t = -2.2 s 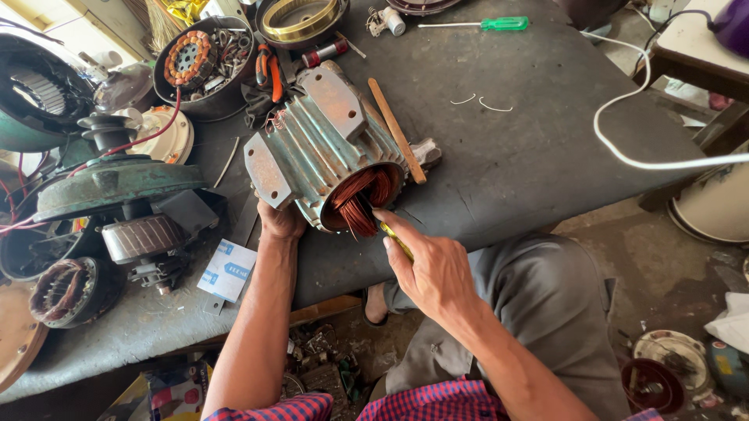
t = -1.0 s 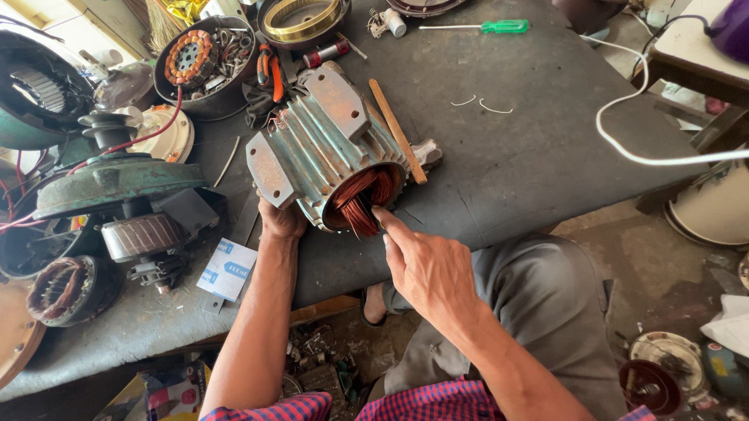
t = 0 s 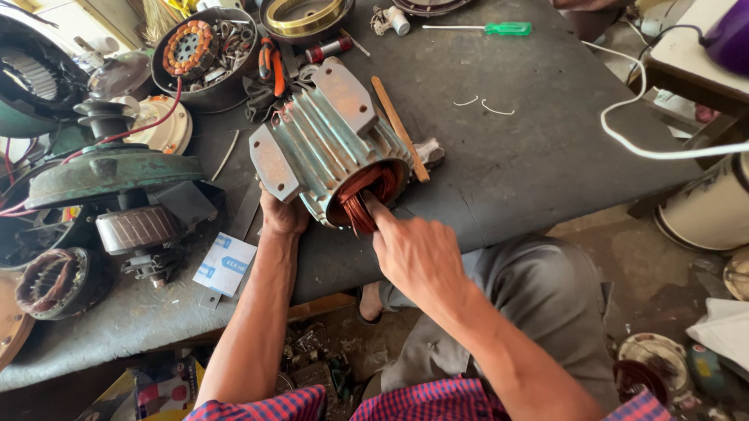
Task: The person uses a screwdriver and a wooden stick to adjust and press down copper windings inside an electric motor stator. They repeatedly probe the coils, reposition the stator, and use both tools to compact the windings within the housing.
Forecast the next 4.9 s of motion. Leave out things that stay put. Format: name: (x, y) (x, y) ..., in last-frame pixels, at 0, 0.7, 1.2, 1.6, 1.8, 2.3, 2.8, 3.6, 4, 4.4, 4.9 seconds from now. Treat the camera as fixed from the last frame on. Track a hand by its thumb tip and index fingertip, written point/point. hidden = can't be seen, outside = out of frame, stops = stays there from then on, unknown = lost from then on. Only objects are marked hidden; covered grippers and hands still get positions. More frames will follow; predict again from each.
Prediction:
yellow-handled screwdriver: hidden hidden (413, 233) (398, 220) (392, 215) (391, 224) (391, 222) (391, 218) (390, 222) (385, 231) (407, 231)
right hand: (380, 235)/(376, 199) (381, 230)/(376, 192) (414, 246)/(410, 210) (403, 228)/(399, 208) (399, 224)/(399, 209) (393, 232)/(387, 204) (400, 236)/(393, 206) (395, 225)/(389, 203) (394, 230)/(388, 205) (384, 246)/(381, 205) (418, 248)/(409, 216)

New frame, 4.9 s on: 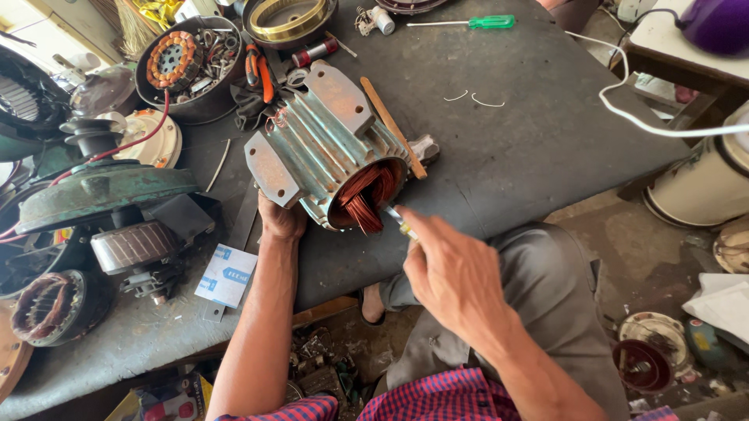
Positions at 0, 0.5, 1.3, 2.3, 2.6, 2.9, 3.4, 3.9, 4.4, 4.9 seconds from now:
yellow-handled screwdriver: (407, 229) (473, 146) (492, 141) stops
flat wooden stick: (393, 127) (393, 127) (392, 127) (499, 201) (549, 254) (503, 248) (486, 225) (496, 229) (477, 256) (469, 268)
left hand: (274, 184)/(285, 159) (277, 183)/(285, 159) (271, 187)/(281, 164) (259, 187)/(277, 160) stops
right hand: (419, 246)/(408, 214) (474, 160)/(473, 126) (416, 188)/(418, 149) (526, 211)/(524, 200) (602, 253)/(599, 244) (529, 241)/(531, 231) (496, 213)/(495, 208) (526, 232)/(521, 227) (514, 274)/(506, 261) (500, 295)/(497, 282)

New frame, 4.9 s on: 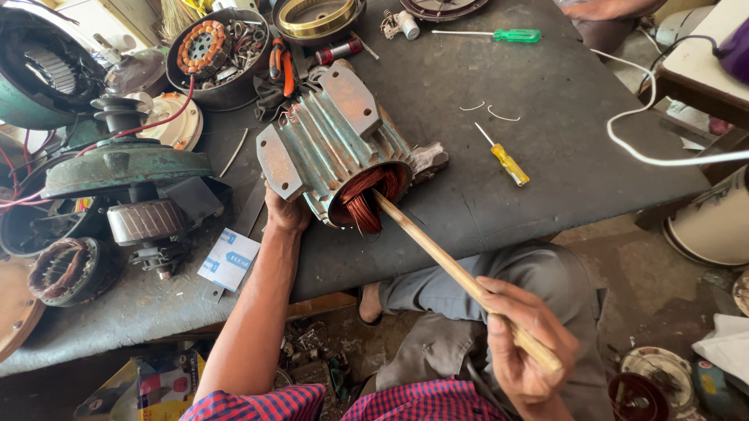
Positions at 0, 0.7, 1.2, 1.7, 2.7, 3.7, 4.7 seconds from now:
finned motor stator with copper windings: (334, 149) (333, 148) (334, 142) (337, 141) (339, 142) (337, 145) (317, 172)
flat wooden stick: (466, 280) (440, 262) (497, 295) (504, 121) (496, 110) stops
left hand: (277, 178)/(296, 154) (278, 177)/(296, 153) (284, 171)/(295, 148) (285, 169)/(298, 145) (285, 165)/(302, 143) (285, 174)/(297, 150) (289, 221)/(305, 198)
right hand: (494, 309)/(493, 297) (443, 273)/(438, 258) (517, 311)/(509, 290) (514, 156)/(494, 126) (373, 227)/(372, 189) (366, 220)/(380, 198) (350, 232)/(366, 205)

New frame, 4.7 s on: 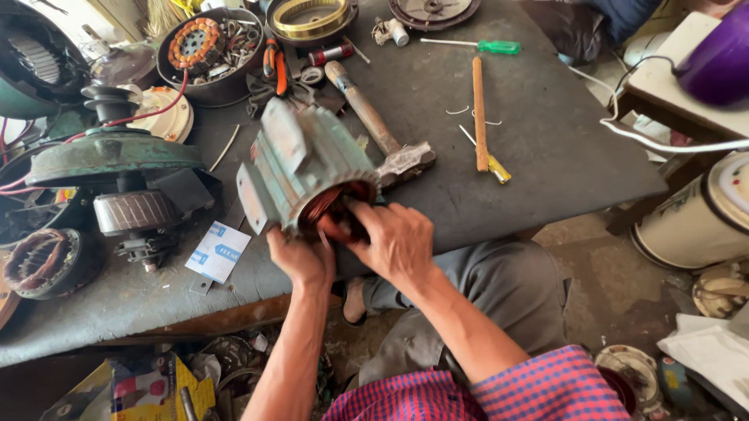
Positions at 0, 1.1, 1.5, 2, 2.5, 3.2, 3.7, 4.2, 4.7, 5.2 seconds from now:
finned motor stator with copper windings: (307, 171) (318, 169) (306, 180) (291, 183) (296, 181) (286, 186) (289, 184) (279, 189) (292, 191) (333, 127)
flat wooden stick: (480, 113) (480, 113) (480, 113) (480, 113) (480, 113) (480, 113) (486, 94) (467, 118) stops
left hand: (277, 218)/(293, 196) (291, 232)/(295, 219) (302, 237)/(297, 233) (369, 252)/(341, 232) (374, 244)/(361, 232) (359, 241)/(360, 233) (352, 240)/(355, 232) (353, 238)/(359, 231) (373, 232)/(378, 211) (412, 205)/(392, 196)
right hand: (338, 229)/(355, 202) (357, 236)/(361, 201) (359, 242)/(351, 199) (359, 236)/(341, 194) (369, 232)/(349, 205) (371, 165)/(357, 146) (487, 116)/(480, 103) (238, 211)/(219, 137) (252, 161)/(242, 153) (350, 70)/(330, 60)

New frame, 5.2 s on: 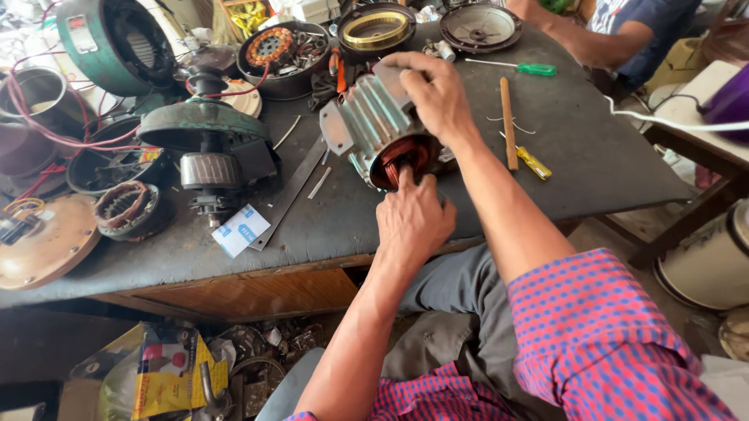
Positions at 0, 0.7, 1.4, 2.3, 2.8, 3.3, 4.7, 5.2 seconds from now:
finned motor stator with copper windings: (380, 126) (393, 122) (404, 118) (397, 121) stops
yellow-handled screwdriver: (523, 154) (523, 154) (523, 154) (523, 154) (522, 157) (461, 179) (414, 172) (410, 172)
left hand: (447, 202)/(427, 193) (419, 207)/(409, 196) (424, 219)/(410, 208) (394, 171)/(336, 128) (385, 176)/(346, 136) stops
right hand: (404, 76)/(386, 68) (443, 82)/(426, 68) (464, 92)/(449, 83) (455, 90)/(440, 83) (518, 157)/(525, 140) (457, 198)/(460, 184) (415, 192)/(414, 178) (413, 194)/(412, 179)

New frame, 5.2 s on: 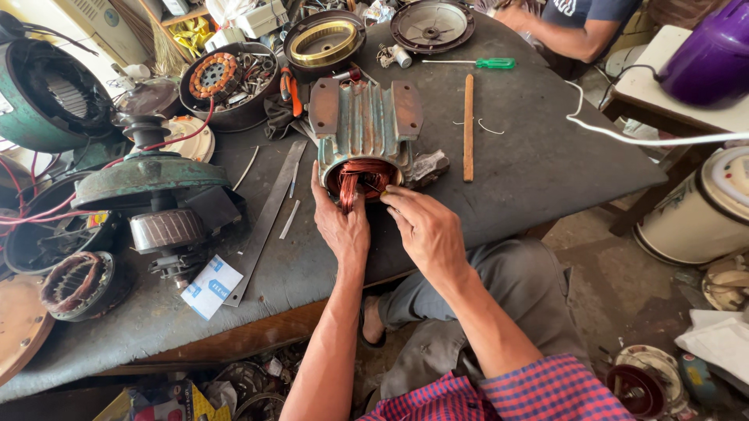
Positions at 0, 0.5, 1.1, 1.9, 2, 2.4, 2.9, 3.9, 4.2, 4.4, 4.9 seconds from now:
yellow-handled screwdriver: (384, 194) (383, 197) hidden hidden hidden hidden hidden hidden hidden (399, 210) (395, 222)
right hand: (391, 210)/(387, 195) (388, 213)/(381, 197) (388, 205)/(382, 188) (384, 209)/(380, 189) (385, 214)/(377, 190) (390, 223)/(379, 193) (380, 239)/(372, 200) (395, 203)/(376, 183) (402, 214)/(381, 189) (400, 223)/(378, 192) (395, 230)/(377, 196)

